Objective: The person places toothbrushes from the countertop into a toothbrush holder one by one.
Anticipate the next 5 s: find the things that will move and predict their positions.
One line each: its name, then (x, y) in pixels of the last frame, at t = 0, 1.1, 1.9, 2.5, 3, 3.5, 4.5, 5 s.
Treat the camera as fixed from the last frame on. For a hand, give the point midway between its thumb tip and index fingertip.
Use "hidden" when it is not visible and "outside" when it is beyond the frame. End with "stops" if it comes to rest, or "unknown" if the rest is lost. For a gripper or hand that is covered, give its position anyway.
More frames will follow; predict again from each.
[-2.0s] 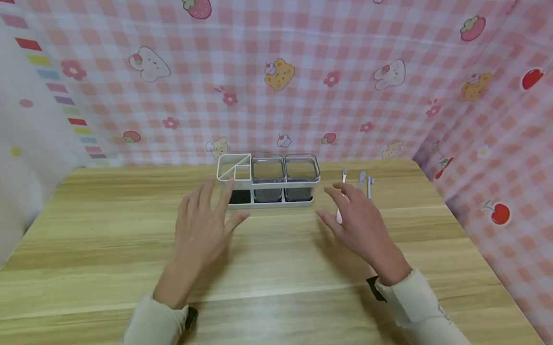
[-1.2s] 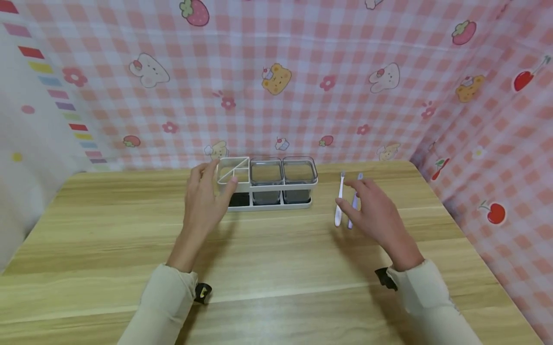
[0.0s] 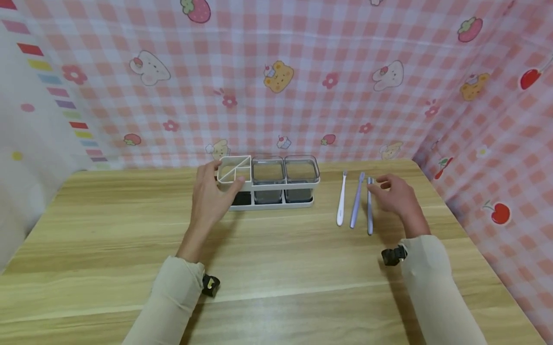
light blue toothbrush: (370, 206) (369, 206) (374, 204) (378, 193) (373, 182) (367, 173) (352, 152) (336, 144)
right hand: (367, 182) (361, 193) (369, 191) (376, 177) (376, 169) (373, 160) (360, 139) (349, 134)

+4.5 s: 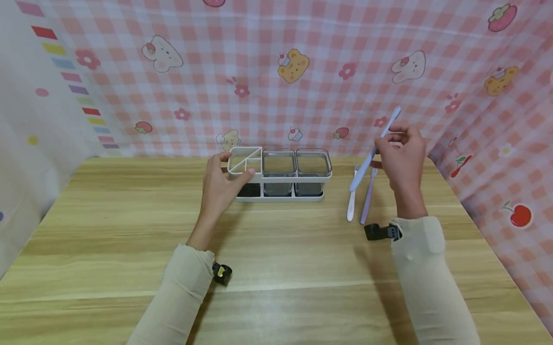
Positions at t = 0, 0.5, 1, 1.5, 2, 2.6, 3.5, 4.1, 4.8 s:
light blue toothbrush: (375, 149) (362, 141) (348, 131) (329, 124) (308, 122) (286, 129) (271, 140) (263, 149) (261, 157)
right hand: (376, 134) (365, 128) (352, 120) (335, 117) (313, 115) (291, 121) (271, 137) (264, 145) (262, 150)

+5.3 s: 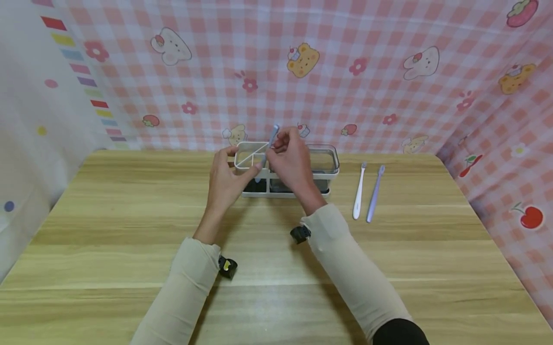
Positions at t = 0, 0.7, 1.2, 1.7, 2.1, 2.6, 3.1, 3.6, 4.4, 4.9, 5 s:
right hand: (272, 145) (279, 144) (294, 150) (310, 150) (328, 145) (346, 146) (360, 150) (367, 156) (370, 173) (372, 179) (372, 178)

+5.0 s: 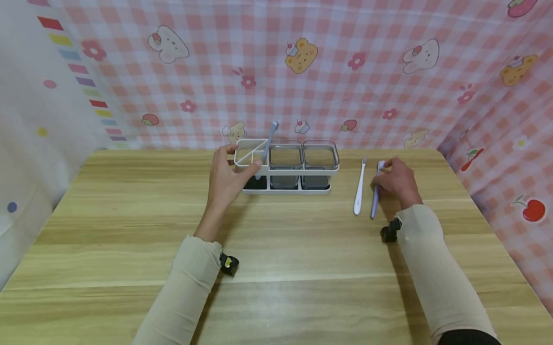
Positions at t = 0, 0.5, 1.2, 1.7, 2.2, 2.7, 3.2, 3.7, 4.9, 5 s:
purple toothbrush: (377, 190) (380, 187) (380, 175) (376, 163) (375, 155) (372, 143) (370, 133) (361, 128) (314, 116) (312, 114)
right hand: (372, 174) (374, 172) (377, 159) (378, 148) (379, 139) (380, 128) (378, 118) (372, 113) (335, 103) (333, 104)

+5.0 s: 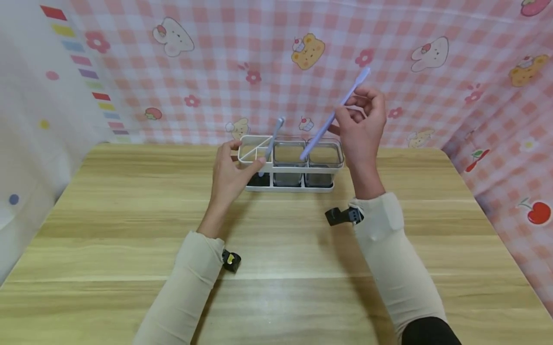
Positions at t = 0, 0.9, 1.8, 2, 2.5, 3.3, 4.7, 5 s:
purple toothbrush: (335, 114) (308, 117) (288, 125) (284, 128) (277, 135) (270, 149) stops
right hand: (341, 101) (315, 107) (290, 119) (285, 123) (278, 134) (271, 142) (279, 143) (281, 148)

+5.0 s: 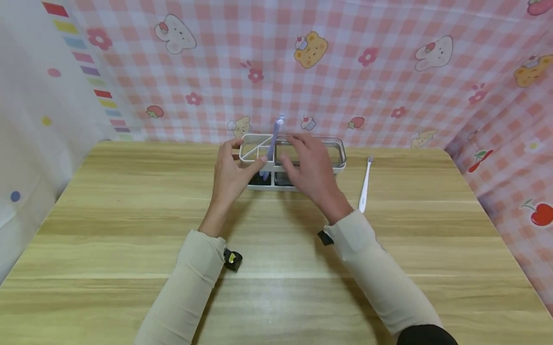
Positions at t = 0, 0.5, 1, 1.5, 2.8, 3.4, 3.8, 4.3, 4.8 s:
right hand: (282, 147) (295, 147) (310, 146) (327, 144) (360, 146) (360, 156) (360, 165) (361, 175) (362, 173)

